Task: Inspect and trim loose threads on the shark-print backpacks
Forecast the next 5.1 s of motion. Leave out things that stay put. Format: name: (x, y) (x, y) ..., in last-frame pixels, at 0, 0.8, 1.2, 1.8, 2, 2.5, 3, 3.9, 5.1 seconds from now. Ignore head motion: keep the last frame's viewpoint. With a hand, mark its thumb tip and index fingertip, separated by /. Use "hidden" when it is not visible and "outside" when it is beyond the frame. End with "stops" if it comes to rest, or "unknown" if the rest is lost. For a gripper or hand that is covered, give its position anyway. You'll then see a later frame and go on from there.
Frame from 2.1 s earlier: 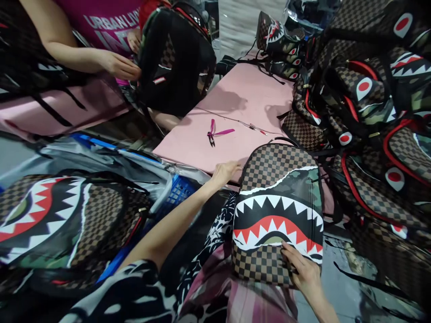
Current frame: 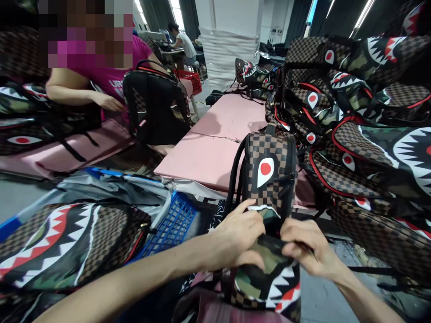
checkered shark-print backpack: (267, 220) (274, 139) (282, 138) (290, 137) (292, 138) (289, 137) (288, 136) (290, 136) (291, 134)
small dark thread snips: (303, 246) hidden hidden (282, 203) (264, 199) (260, 197) hidden hidden hidden
left hand: (270, 265)/(262, 243) (249, 197)/(249, 199) (258, 197)/(258, 193) (266, 197)/(267, 196) (267, 201)/(268, 199) (267, 199)/(267, 201) (267, 194)/(266, 204) (271, 195)/(268, 201) (269, 197)/(265, 204)
right hand: (288, 247)/(287, 254) (267, 195)/(264, 194) (268, 198)/(265, 196) (281, 199)/(270, 194) (269, 198)/(260, 196) (266, 195)/(262, 194) (285, 203)/(285, 193) (272, 198)/(276, 202) (272, 197)/(276, 201)

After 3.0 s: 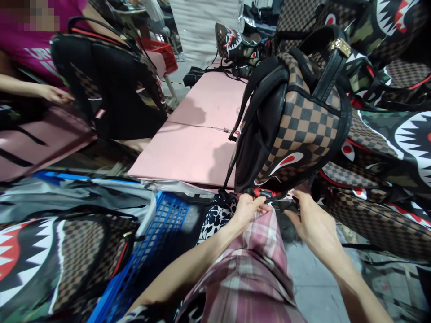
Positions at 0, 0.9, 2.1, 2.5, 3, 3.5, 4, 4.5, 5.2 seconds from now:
checkered shark-print backpack: (292, 126) (294, 126) (295, 123) (295, 122) (293, 128) (293, 123) (285, 127) (270, 131) (241, 133)
small dark thread snips: hidden hidden hidden (272, 202) (267, 201) (284, 201) (281, 205) (274, 211) (316, 196)
left hand: (269, 197)/(268, 207) (273, 197)/(269, 203) (270, 197)/(266, 205) (272, 197)/(271, 204) (272, 203)/(270, 205) (274, 198)/(275, 200) (269, 196)/(269, 201) (257, 193)/(256, 199) (200, 171)/(202, 170)
right hand: (290, 206)/(289, 193) (274, 200)/(278, 203) (273, 198)/(278, 202) (277, 200)/(278, 201) (272, 200)/(262, 193) (280, 201)/(279, 194) (278, 204)/(274, 205) (275, 211)/(266, 211) (306, 189)/(298, 187)

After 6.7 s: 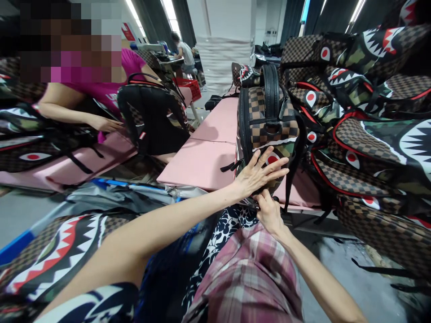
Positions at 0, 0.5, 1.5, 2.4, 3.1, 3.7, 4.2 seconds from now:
checkered shark-print backpack: (268, 144) (265, 142) (272, 137) (270, 140) (282, 139) (285, 138) (289, 139)
left hand: (264, 176)/(287, 170) (258, 174)/(281, 168) (255, 181)/(254, 182) (252, 197)/(250, 196) (266, 197)/(263, 195) stops
right hand: (264, 204)/(253, 196) (272, 200)/(261, 193) (264, 185)/(259, 187) (268, 198)/(261, 201) (273, 207)/(275, 197) (270, 204)/(275, 203) (274, 200)/(272, 201)

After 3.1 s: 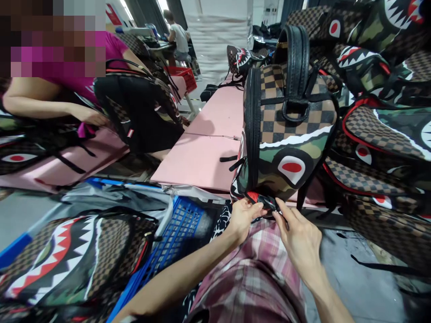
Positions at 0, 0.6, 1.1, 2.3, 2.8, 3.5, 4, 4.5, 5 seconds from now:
checkered shark-print backpack: (286, 135) (290, 133) (294, 135) (285, 129) (285, 129) (283, 132) (275, 137) (272, 144) (263, 139)
small dark thread snips: hidden hidden hidden hidden hidden hidden (292, 201) (293, 202) (292, 157)
left hand: (267, 204)/(264, 200) (268, 207)/(264, 205) (268, 205)/(263, 204) (267, 198)/(263, 196) (266, 198)/(263, 196) (265, 194)/(264, 192) (252, 194)/(253, 204) (240, 193)/(240, 208) (244, 145)/(231, 123)
right hand: (276, 214)/(277, 201) (272, 210)/(277, 207) (276, 206)/(274, 206) (275, 198)/(276, 200) (279, 197)/(278, 197) (266, 190)/(264, 192) (278, 197)/(285, 202) (283, 195)/(285, 201) (290, 141)/(283, 119)

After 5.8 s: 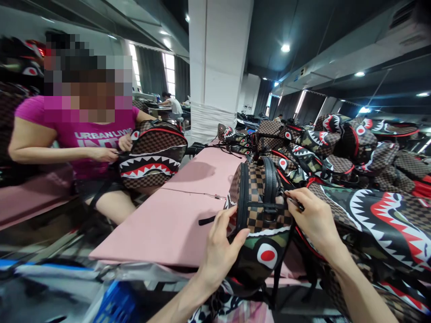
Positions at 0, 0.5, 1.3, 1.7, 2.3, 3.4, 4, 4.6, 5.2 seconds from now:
checkered shark-print backpack: (261, 223) (269, 249) (290, 257) (300, 260) (306, 276) (322, 289) (287, 280) (272, 260) (281, 259)
small dark thread snips: (294, 201) (303, 201) (326, 246) (365, 303) (356, 271) (395, 309) (339, 208) (301, 193) (298, 179)
left hand: (242, 229)/(238, 210) (293, 185)/(292, 191) (301, 246)/(309, 232) (287, 246)/(299, 233) (301, 304)/(302, 283) (307, 278)/(311, 259) (319, 263)/(297, 227) (288, 216)/(283, 228) (287, 243)/(277, 242)
right hand: (289, 199)/(285, 196) (295, 194)/(295, 198) (325, 234)/(320, 239) (338, 273)/(332, 263) (339, 256)/(334, 247) (368, 293)/(352, 294) (319, 216)/(307, 215) (294, 217)/(279, 207) (286, 190)/(284, 193)

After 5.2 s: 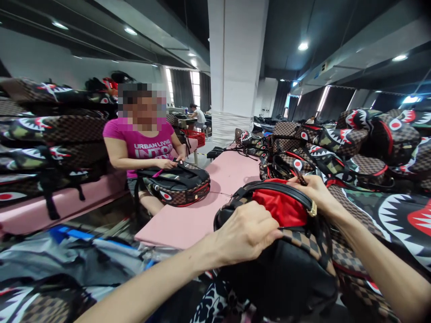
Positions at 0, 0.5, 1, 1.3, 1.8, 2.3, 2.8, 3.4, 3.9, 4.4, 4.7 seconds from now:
checkered shark-print backpack: (276, 251) (276, 257) (280, 256) (276, 253) (276, 245) (277, 245) (279, 252) (275, 259) (268, 239) (273, 234) (281, 241)
small dark thread snips: (300, 178) (300, 182) (302, 180) (299, 180) (320, 184) (324, 185) (323, 191) (333, 196) (357, 228) (329, 215) (332, 214)
left hand: (279, 234)/(274, 235) (312, 272)/(298, 243) (277, 190)/(272, 193) (274, 184)/(266, 188) (273, 179)/(271, 186) (267, 178)/(259, 185) (304, 254)/(285, 245) (312, 254)/(293, 235) (291, 187)/(277, 188) (278, 172)/(271, 180) (268, 234)/(255, 254)
right hand: (286, 188)/(287, 192) (285, 190)/(285, 191) (287, 188)/(296, 193) (290, 196)/(296, 196) (307, 197)/(318, 200) (307, 196)/(316, 200) (306, 201)/(312, 206) (321, 213)/(312, 212) (327, 214)/(323, 219) (311, 215)/(309, 209) (315, 217)/(311, 210)

